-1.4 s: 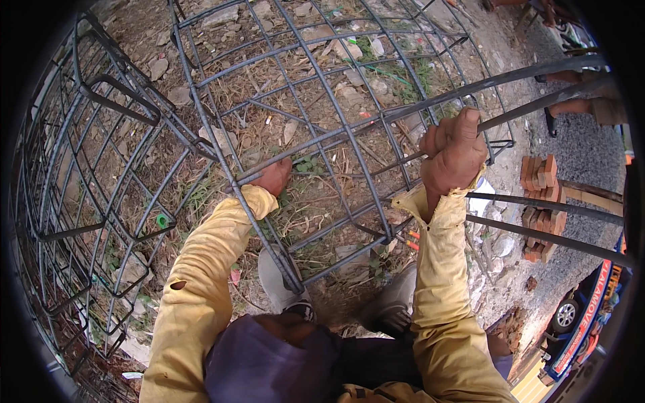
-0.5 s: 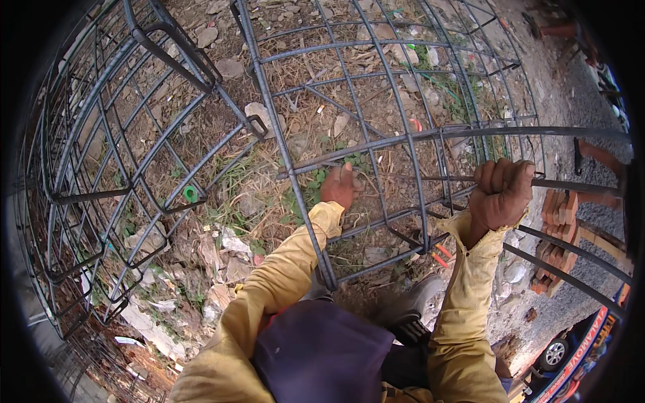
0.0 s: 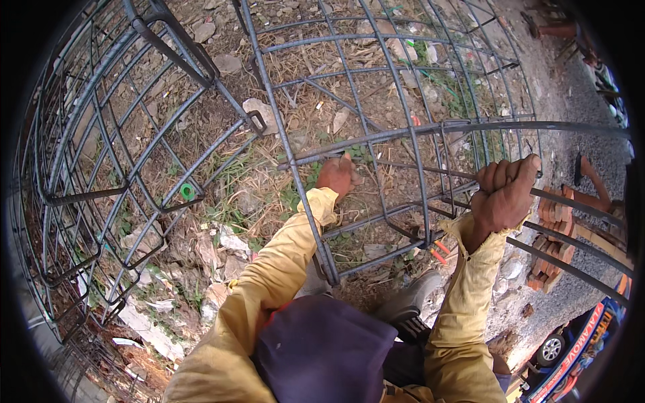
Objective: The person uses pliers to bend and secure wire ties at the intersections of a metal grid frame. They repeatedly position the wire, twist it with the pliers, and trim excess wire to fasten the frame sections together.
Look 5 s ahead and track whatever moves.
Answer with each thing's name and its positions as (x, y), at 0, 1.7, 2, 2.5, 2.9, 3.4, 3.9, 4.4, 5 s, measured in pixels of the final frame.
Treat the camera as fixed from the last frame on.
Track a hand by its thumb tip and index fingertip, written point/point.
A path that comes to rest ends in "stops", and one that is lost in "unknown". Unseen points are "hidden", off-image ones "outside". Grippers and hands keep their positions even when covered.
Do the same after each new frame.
long steel rebar rod: (534, 192) (530, 198) (535, 193) (522, 186) stops
left hand: (351, 158)/(353, 171) (326, 161)/(320, 152) (327, 158)/(322, 148) (357, 178)/(365, 153) (350, 156)/(345, 147) (349, 197)/(347, 165) (353, 213)/(356, 194) (359, 185)/(351, 165) (353, 178)/(340, 158)
right hand: (537, 157)/(516, 184) (528, 161)/(509, 183) (511, 173)/(501, 164) (472, 209)/(460, 227) (370, 235)/(369, 235) (362, 212)/(365, 207) (336, 225)/(341, 213) (337, 222)/(341, 220) (332, 224)/(335, 226)

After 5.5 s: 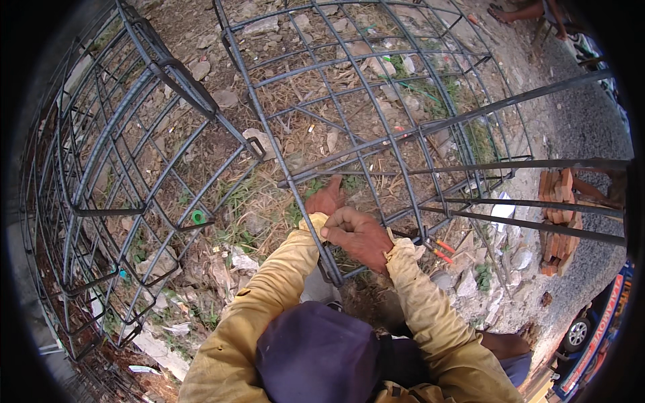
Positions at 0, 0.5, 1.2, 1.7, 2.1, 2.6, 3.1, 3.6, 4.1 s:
thin tie wire: hidden hidden (334, 204) (336, 202) (353, 184) (362, 179) (347, 171) (350, 160) (341, 165)
left hand: (348, 192)/(337, 176) (344, 195)/(340, 187) (333, 207)/(331, 206) (338, 196)/(339, 196) (340, 177)/(347, 182) (345, 173)/(351, 176) (336, 157)/(328, 156) (341, 157)/(329, 158) (324, 155)/(318, 152)
right hand: (325, 232)/(330, 234) (336, 225)/(335, 222) (334, 199)/(332, 199) (336, 210)/(336, 207) (359, 185)/(360, 184) (367, 165)/(371, 164) (361, 164)/(362, 159) (356, 159)/(360, 159) (352, 177)/(352, 171)

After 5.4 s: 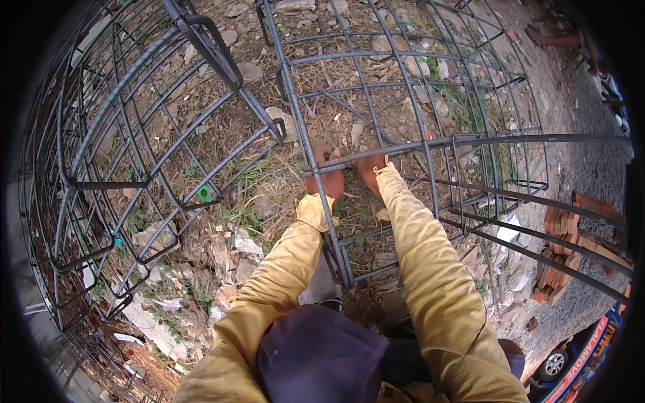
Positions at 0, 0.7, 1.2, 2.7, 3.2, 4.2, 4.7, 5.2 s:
thin tie wire: (349, 168) (339, 174) (341, 177) (334, 181) stops
left hand: (340, 151)/(333, 151) (332, 194)/(334, 182) (333, 195)/(333, 185) (324, 191)/(315, 183) (323, 189)/(324, 182) (327, 187)/(324, 177) (316, 172)/(326, 168) (312, 166)/(333, 165)
right hand: (356, 164)/(358, 158) (341, 166)/(346, 162) (342, 165)/(345, 168) (334, 175)/(336, 158) (337, 172)/(337, 160) stops

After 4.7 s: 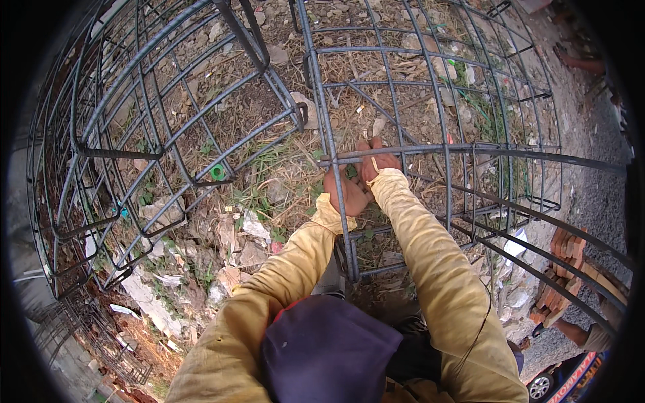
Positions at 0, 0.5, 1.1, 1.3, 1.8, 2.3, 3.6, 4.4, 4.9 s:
thin tie wire: (358, 173) (362, 173) (374, 168) (371, 165) (372, 172) (366, 174) (370, 173) (366, 168) (373, 163)
left hand: (343, 160)/(354, 157) (340, 153)/(360, 155) (354, 165)/(358, 166) (357, 166)/(362, 168) (360, 164)/(368, 165) (362, 172)/(367, 166) (355, 169)/(360, 166) (360, 177)/(363, 154) (353, 163)/(356, 150)
right hand: (362, 162)/(362, 150) (365, 161)/(366, 149) (381, 163)/(384, 160) (377, 155)/(376, 157) (374, 174)/(370, 167) (367, 185)/(365, 178) (375, 168)/(379, 165) (382, 157)/(379, 161) (391, 170)/(392, 167)

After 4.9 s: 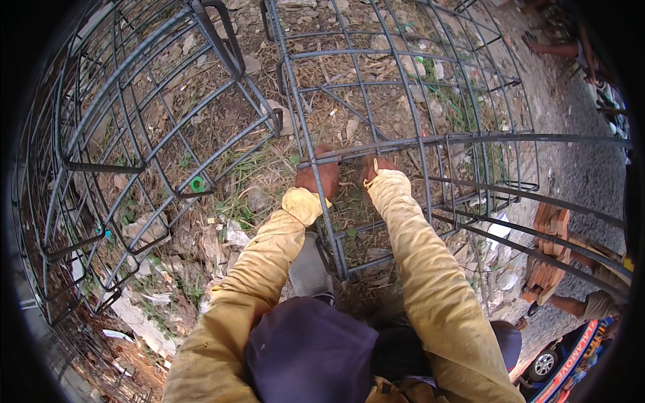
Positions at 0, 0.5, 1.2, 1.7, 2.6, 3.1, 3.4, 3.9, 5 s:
orange-handled pliers: hidden hidden hidden (434, 256) (441, 302) (366, 200) (357, 196) (359, 199) (370, 196)
left hand: (330, 166)/(332, 153) (333, 168)/(334, 154) (338, 168)/(339, 154) (337, 168)/(340, 149) (320, 202)/(321, 186) (333, 173)/(344, 149) (334, 168)/(335, 139) (326, 201)/(326, 189) (330, 171)/(334, 148)
right hand: (367, 169)/(368, 167) (342, 190)/(342, 180) (359, 168)/(371, 153) (424, 297)/(432, 287) (455, 319)/(449, 302) (362, 228)/(366, 216) (345, 216)/(361, 212) (355, 226)/(371, 215) (367, 205)/(371, 205)

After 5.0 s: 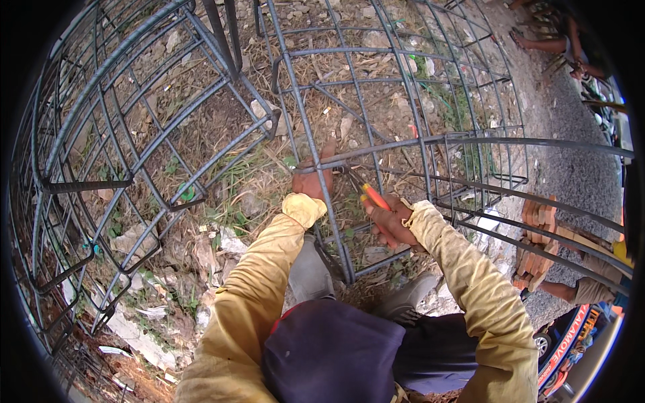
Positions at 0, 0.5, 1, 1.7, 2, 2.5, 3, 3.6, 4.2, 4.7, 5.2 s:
left hand: (325, 170)/(329, 147) (325, 167)/(329, 139) (322, 171)/(325, 144) (322, 168)/(325, 143) (312, 190)/(319, 169) (328, 166)/(329, 140) (358, 197)/(366, 202) (377, 238)/(387, 248) (401, 253)/(410, 263) (390, 273)/(406, 270) (349, 186)/(365, 198)
right hand: (368, 207)/(370, 205) (352, 213)/(360, 217) (369, 216)/(384, 193) (370, 204)/(385, 192) (360, 207)/(375, 195) (349, 220)/(361, 214) (379, 207)/(388, 179) (365, 200)/(375, 205) (360, 201)/(376, 197) (358, 217)/(371, 214) (345, 209)/(351, 212)

